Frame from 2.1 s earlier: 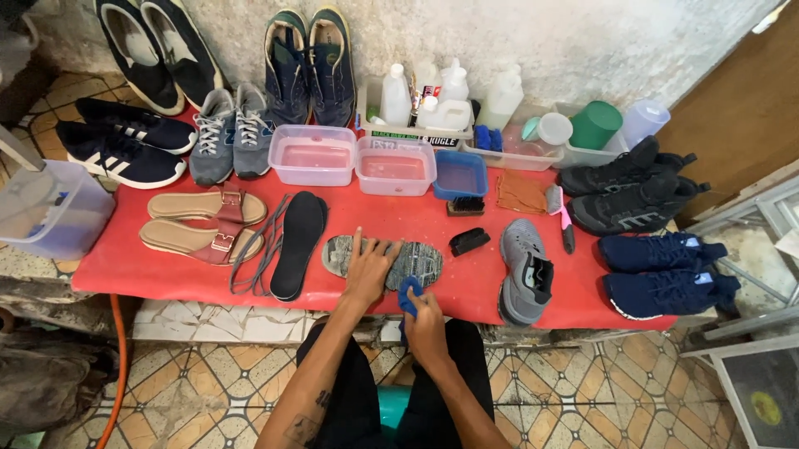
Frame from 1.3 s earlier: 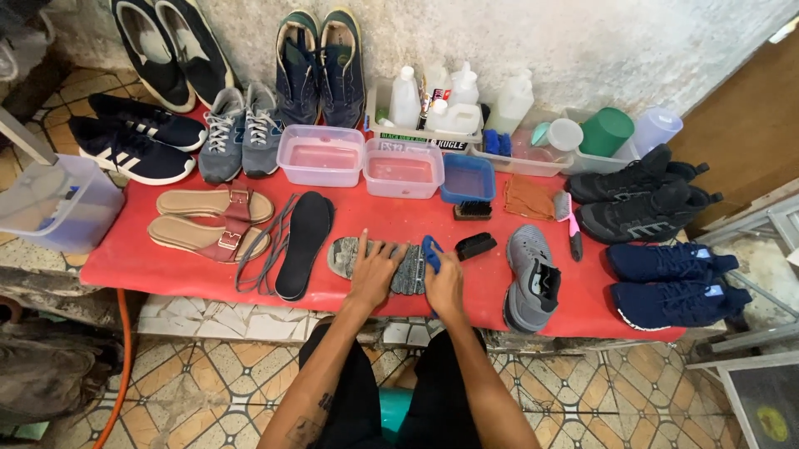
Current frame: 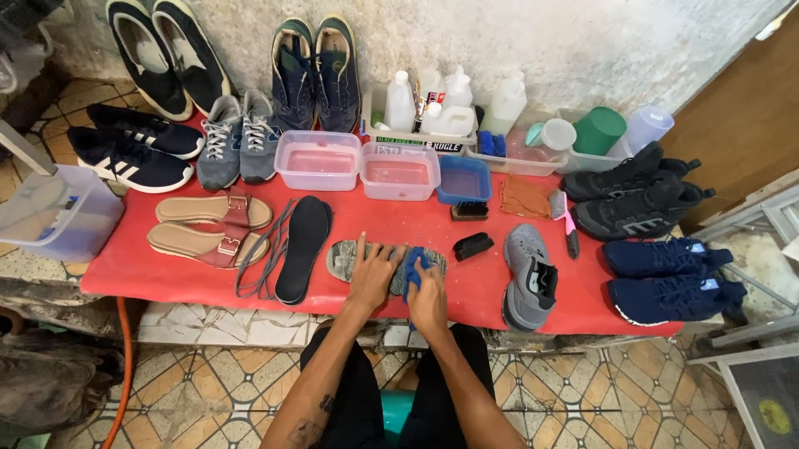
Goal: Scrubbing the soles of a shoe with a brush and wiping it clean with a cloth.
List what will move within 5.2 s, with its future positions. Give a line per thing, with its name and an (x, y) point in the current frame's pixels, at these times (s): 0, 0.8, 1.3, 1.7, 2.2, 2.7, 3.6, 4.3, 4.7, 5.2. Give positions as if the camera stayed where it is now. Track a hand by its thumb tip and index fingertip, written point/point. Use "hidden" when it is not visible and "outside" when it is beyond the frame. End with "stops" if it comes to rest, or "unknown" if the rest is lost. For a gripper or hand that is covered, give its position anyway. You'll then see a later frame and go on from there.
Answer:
blue cloth: (416, 267) (438, 269) (422, 275) (434, 283) (424, 299) (419, 272) (420, 271) (423, 304) (417, 301) (403, 347)
right hand: (414, 283)/(417, 261) (438, 283)/(439, 270) (420, 295)/(407, 263) (442, 305)/(434, 273) (434, 286)/(437, 282) (433, 290)/(417, 263) (435, 282)/(418, 264) (435, 297)/(420, 287) (431, 298)/(414, 288) (412, 324)/(405, 326)

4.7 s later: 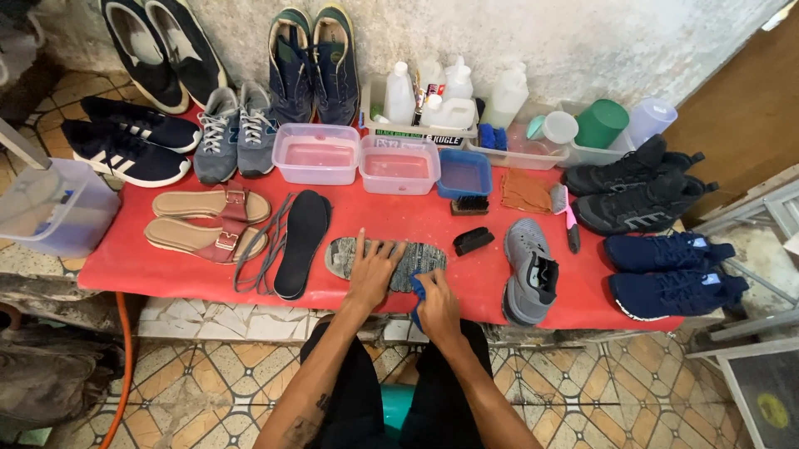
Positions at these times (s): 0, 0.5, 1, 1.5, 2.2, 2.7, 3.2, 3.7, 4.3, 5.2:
blue cloth: (417, 294) (403, 341) (415, 279) (410, 313) (437, 273) (445, 272) (420, 307) (592, 289) (585, 311) (585, 311)
right hand: (431, 292)/(414, 282) (412, 317)/(405, 320) (421, 260)/(421, 257) (418, 307)/(415, 286) (430, 297)/(420, 258) (455, 271)/(451, 239) (430, 335)/(413, 300) (617, 270)/(622, 269) (556, 262)/(565, 255) (473, 266)/(481, 257)

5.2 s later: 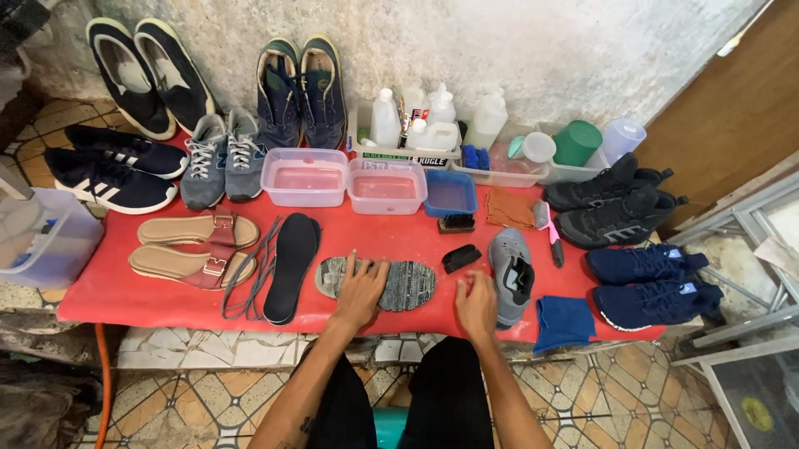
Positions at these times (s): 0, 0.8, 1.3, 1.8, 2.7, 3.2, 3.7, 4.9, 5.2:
grey patterned insole: (376, 282) (376, 284) (394, 284) (400, 285) (395, 286) (394, 287) (392, 286) stops
black shoe brush: (461, 258) (458, 256) (468, 266) (438, 289) (422, 282) (460, 286) (427, 286) (413, 288) (404, 292)
left hand: (371, 299)/(385, 265) (366, 306)/(374, 262) (383, 304)/(387, 266) (386, 309)/(388, 266) (384, 309)/(387, 268) (382, 310)/(386, 264) (384, 309)/(386, 267) (373, 306)/(382, 277) (372, 307)/(385, 278)
right hand: (459, 284)/(467, 275) (450, 262)/(477, 252) (466, 274)/(486, 251) (435, 298)/(444, 277) (403, 303)/(411, 276) (478, 284)/(468, 283) (412, 303)/(427, 273) (404, 314)/(408, 279) (397, 316)/(401, 282)

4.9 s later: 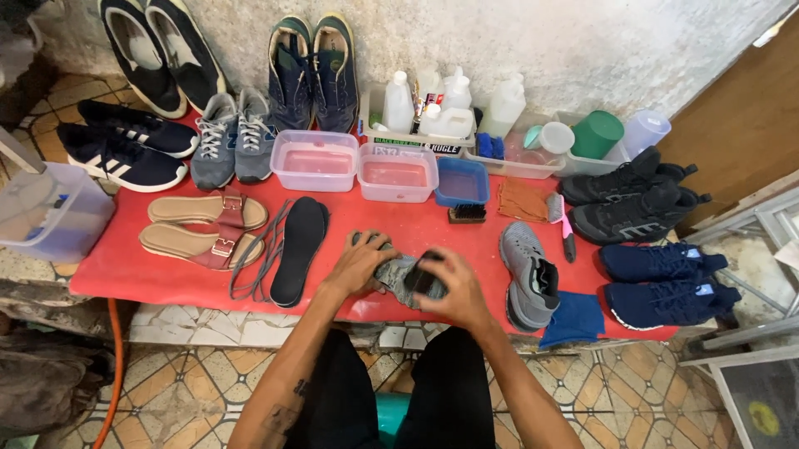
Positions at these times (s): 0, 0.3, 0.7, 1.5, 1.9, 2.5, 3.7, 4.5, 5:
black shoe brush: (424, 274) (414, 278) (420, 271) (417, 272) (413, 277) (431, 248) (460, 174) (447, 239) (429, 267)
right hand: (414, 300)/(419, 265) (406, 302)/(412, 268) (403, 293)/(416, 261) (403, 295)/(410, 261) (399, 298)/(406, 266) (421, 265)/(434, 236) (445, 176)/(468, 165) (447, 250)/(457, 230) (413, 287)/(425, 257)

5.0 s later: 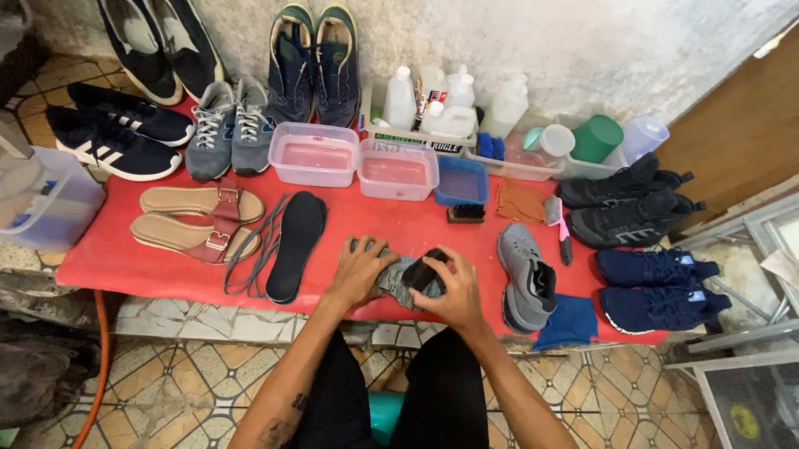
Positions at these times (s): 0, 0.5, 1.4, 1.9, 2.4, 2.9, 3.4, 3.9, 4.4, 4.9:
black shoe brush: (426, 269) (425, 267) (424, 275) (431, 270) (414, 292) (425, 272) (420, 275) (429, 261) (414, 271) (431, 255)
right hand: (410, 289)/(423, 259) (409, 284)/(421, 255) (404, 291)/(416, 266) (414, 286)/(429, 259) (392, 313)/(401, 282) (412, 292)/(420, 263) (403, 296)/(412, 263) (414, 281)/(423, 250) (396, 289)/(408, 260) (411, 269)/(430, 244)

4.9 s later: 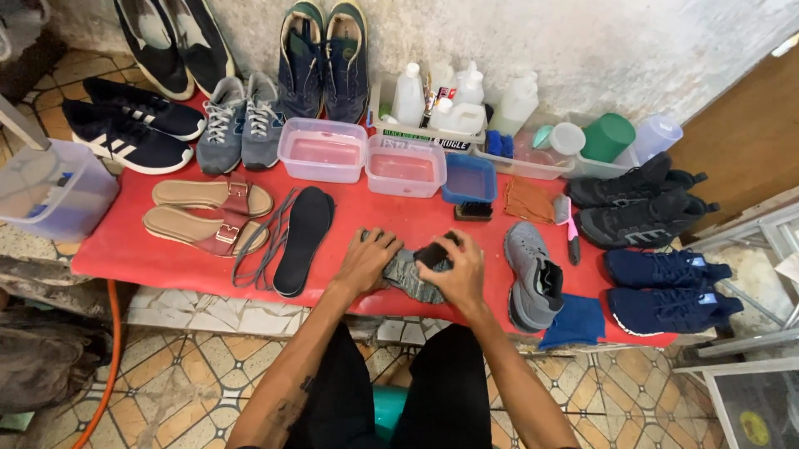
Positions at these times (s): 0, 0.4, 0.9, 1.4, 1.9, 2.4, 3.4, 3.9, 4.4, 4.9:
black shoe brush: (436, 252) (421, 263) (431, 256) (416, 281) (431, 264) (432, 263) (434, 260) (420, 284) (429, 287) (447, 282)
right hand: (415, 266)/(435, 241) (404, 281)/(417, 252) (416, 277)/(429, 246) (400, 307)/(405, 270) (414, 283)/(426, 256) (415, 282)/(427, 253) (416, 276)/(433, 251) (402, 302)/(412, 275) (409, 306)/(423, 280) (426, 297)/(442, 273)

